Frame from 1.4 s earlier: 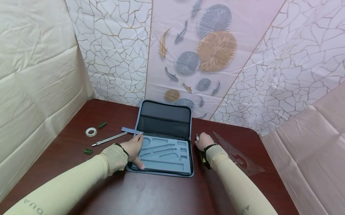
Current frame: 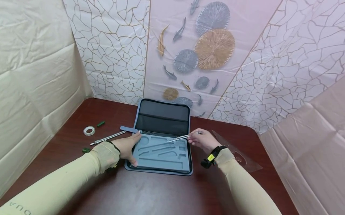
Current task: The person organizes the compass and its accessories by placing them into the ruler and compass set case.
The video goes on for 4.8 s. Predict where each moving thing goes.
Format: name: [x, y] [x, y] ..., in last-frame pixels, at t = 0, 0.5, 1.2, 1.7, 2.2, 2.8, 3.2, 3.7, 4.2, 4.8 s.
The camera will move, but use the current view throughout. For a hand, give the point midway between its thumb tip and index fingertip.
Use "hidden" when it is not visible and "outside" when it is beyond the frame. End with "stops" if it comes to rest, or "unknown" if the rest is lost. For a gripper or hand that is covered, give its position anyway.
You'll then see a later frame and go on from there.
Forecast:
silver drafting compass: [183, 137] [158, 143] [154, 145] stops
right hand: [193, 134] [167, 139] [172, 138] [171, 142] [170, 143] [170, 143] [170, 143] [169, 145] [175, 143] [185, 142]

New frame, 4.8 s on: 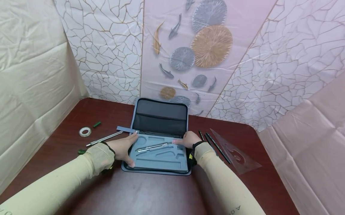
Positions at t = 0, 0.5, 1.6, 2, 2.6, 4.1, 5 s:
dark green lead tube: [97, 124] [97, 124] [99, 124] [100, 124] [106, 121] [152, 137] [153, 137]
left hand: [142, 149] [142, 149] [104, 124] [103, 125] [108, 122] [155, 136] [158, 136]

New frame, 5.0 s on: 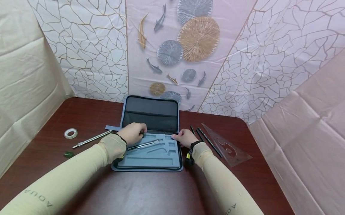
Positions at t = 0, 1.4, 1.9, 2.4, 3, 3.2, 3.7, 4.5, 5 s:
small translucent green tube: [94, 164] [94, 164] [94, 164] [94, 164] hidden hidden hidden hidden [137, 122]
left hand: [148, 134] [148, 137] [138, 132] [108, 137] [103, 162] [103, 162] [104, 160] [123, 140] [141, 120]

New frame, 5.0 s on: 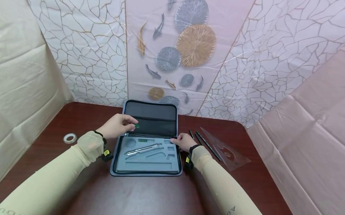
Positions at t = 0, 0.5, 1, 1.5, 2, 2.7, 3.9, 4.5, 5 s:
small translucent green tube: [136, 126] [144, 134] [152, 141] stops
slim silver divider compass: [95, 144] [95, 144] [95, 144] [95, 144] [95, 144] [95, 144] [99, 139] [100, 139] [107, 126]
left hand: [140, 125] [148, 133] [153, 138] [153, 140] [153, 140] [140, 136] [99, 142] [100, 142] [108, 128]

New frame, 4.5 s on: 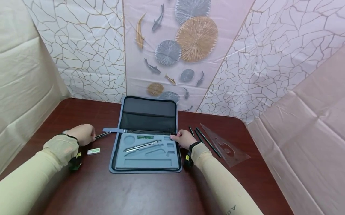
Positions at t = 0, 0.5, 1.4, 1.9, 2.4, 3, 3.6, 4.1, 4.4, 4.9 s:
slim silver divider compass: [97, 137] [104, 122] [120, 127] [135, 130] [147, 136] [145, 147] [145, 149] stops
left hand: [98, 138] [106, 125] [124, 120] [134, 123] [141, 131] [137, 152] [138, 152] [135, 154] [137, 154] [130, 143]
right hand: [178, 138] [178, 137] [178, 137] [173, 135] [163, 139] [169, 143] [166, 144] [164, 147] [164, 146] [177, 138]

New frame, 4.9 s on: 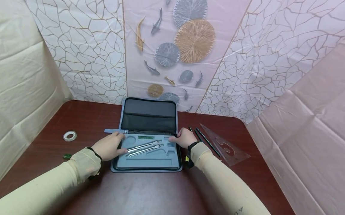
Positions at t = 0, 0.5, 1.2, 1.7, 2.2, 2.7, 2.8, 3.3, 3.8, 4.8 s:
white eraser with green label: hidden hidden [98, 150] [97, 150] [98, 150] [136, 133] [148, 134] [165, 136] [169, 138] [169, 138]
left hand: [131, 143] [128, 144] [105, 149] [102, 153] [103, 152] [139, 135] [150, 135] [167, 136] [170, 139] [167, 143]

